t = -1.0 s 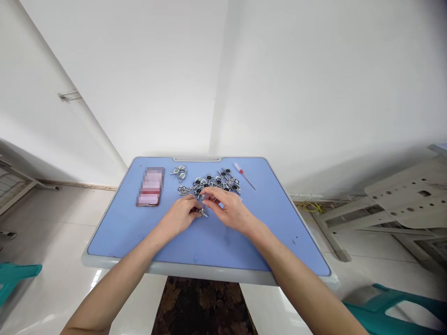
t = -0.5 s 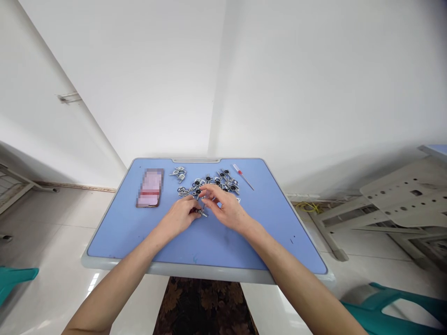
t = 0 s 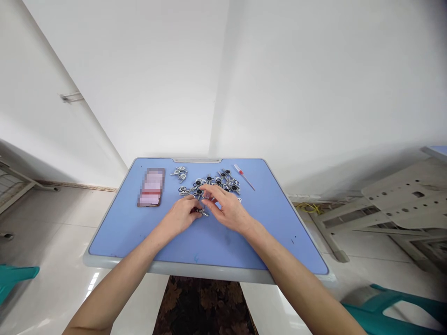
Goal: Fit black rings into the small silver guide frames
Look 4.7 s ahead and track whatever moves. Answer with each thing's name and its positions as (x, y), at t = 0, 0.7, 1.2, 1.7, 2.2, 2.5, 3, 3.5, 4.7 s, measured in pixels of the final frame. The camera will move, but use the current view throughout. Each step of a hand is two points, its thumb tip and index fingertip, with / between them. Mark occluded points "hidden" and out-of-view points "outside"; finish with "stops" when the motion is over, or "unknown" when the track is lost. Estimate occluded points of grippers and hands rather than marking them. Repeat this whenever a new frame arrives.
small silver guide frame: (200, 211) (201, 211) (200, 209) (200, 209) (200, 210) (199, 210) (200, 209) (205, 212) (208, 221)
small screwdriver with clear and red handle: (203, 196) (204, 198) (204, 197) (201, 193) (201, 194) (202, 194) (214, 190) (225, 203) hidden
left hand: (199, 212)/(203, 212) (198, 212)/(203, 213) (196, 209)/(200, 210) (197, 209)/(200, 210) (197, 210)/(200, 211) (197, 210)/(200, 211) (201, 212)/(200, 207) (197, 211)/(205, 202) (205, 222)/(206, 223)
right hand: (206, 200)/(198, 189) (206, 199)/(201, 196) (207, 195)/(200, 193) (203, 194)/(197, 183) (204, 196)/(193, 184) (205, 194)/(196, 183) (216, 185)/(212, 181) (222, 191)/(216, 193) (218, 220)/(215, 223)

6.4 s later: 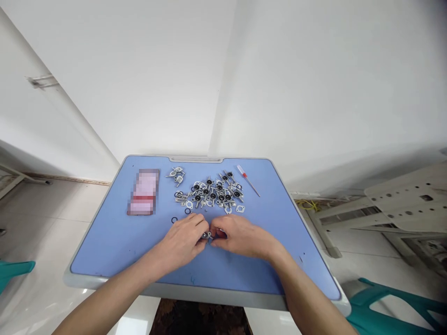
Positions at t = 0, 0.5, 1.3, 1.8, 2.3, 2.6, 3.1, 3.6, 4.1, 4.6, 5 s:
small silver guide frame: (207, 236) (209, 238) (205, 235) (203, 233) (203, 232) (203, 233) (202, 232) (202, 232) (203, 232) (200, 225) (197, 221)
small screwdriver with clear and red handle: hidden hidden hidden hidden hidden hidden hidden hidden (225, 219) (231, 209) (220, 208)
left hand: (202, 237)/(203, 238) (203, 240)/(203, 242) (203, 237)/(205, 237) (202, 236)/(204, 235) (203, 235)/(204, 235) (203, 234)/(203, 234) (203, 234)/(202, 233) (202, 234)/(202, 233) (202, 234)/(204, 232) (198, 227)/(203, 227) (198, 224)/(202, 223)
right hand: (217, 239)/(218, 240) (218, 239)/(220, 243) (210, 208)/(208, 210) (208, 207)/(206, 209) (212, 223)/(210, 227) (212, 228)/(209, 232) (211, 228)/(207, 234) (212, 228)/(207, 233) (219, 216)/(209, 218) (222, 203)/(215, 200) (219, 197)/(213, 201)

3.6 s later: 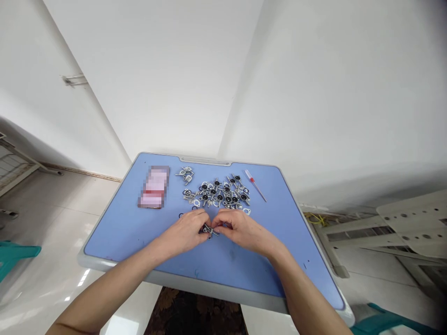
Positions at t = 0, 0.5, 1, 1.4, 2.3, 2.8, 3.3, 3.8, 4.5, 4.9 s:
small silver guide frame: (208, 230) (209, 230) (206, 223) stops
small screwdriver with clear and red handle: hidden (232, 218) (239, 209) (229, 207) (218, 211) (214, 208) stops
left hand: (208, 232)/(209, 231) (208, 232)/(210, 230) (205, 225)/(209, 225) stops
right hand: (219, 226)/(214, 231) (226, 215)/(216, 216) (231, 203)/(223, 200) (229, 196)/(222, 200) (218, 211)/(214, 210) (215, 208)/(210, 199) (216, 206)/(207, 197) (216, 207)/(206, 192) stops

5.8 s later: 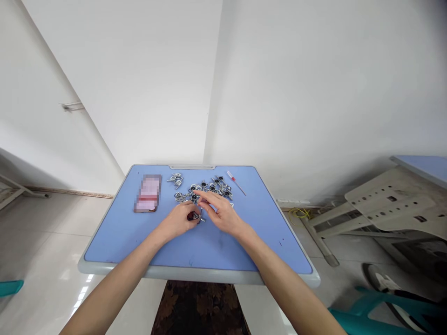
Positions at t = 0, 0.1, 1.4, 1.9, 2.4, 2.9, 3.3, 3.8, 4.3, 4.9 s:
left hand: (195, 218)/(199, 218) (194, 218)/(199, 218) (196, 219)/(200, 219) (202, 222)/(202, 218) (199, 217)/(203, 216) (195, 216)/(202, 203) (197, 215)/(200, 212) stops
right hand: (202, 203)/(193, 192) (201, 203)/(194, 193) (198, 202)/(194, 192) (203, 195)/(200, 184) (202, 198)/(196, 188) (204, 198)/(197, 187) (205, 198)/(197, 187) (203, 198)/(198, 192) (203, 200)/(200, 198) (203, 199)/(196, 194)

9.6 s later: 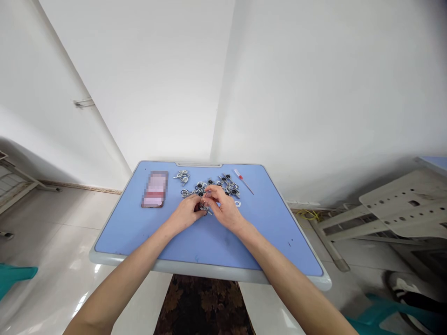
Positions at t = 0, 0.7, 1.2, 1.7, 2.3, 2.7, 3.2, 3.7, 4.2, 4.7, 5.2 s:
small screwdriver with clear and red handle: (207, 195) (203, 196) (202, 195) (212, 191) (210, 195) (209, 195) (210, 196) (212, 195) (220, 190) (222, 190) (209, 200)
left hand: (204, 211)/(202, 210) (203, 210)/(204, 209) (204, 210)/(205, 208) (204, 211)/(206, 208) (204, 211)/(206, 208) (204, 211)/(206, 208) (204, 211)/(206, 208) (204, 211)/(207, 209) (217, 247)/(217, 245) (214, 216)/(211, 218) (208, 199)/(205, 192)
right hand: (207, 198)/(204, 191) (202, 197)/(196, 188) (203, 196)/(193, 189) (217, 190)/(208, 181) (215, 195)/(205, 188) (214, 195)/(205, 189) (215, 194)/(206, 187) (213, 194)/(209, 187) (217, 190)/(216, 182) (225, 190)/(220, 184) (204, 202)/(204, 204)

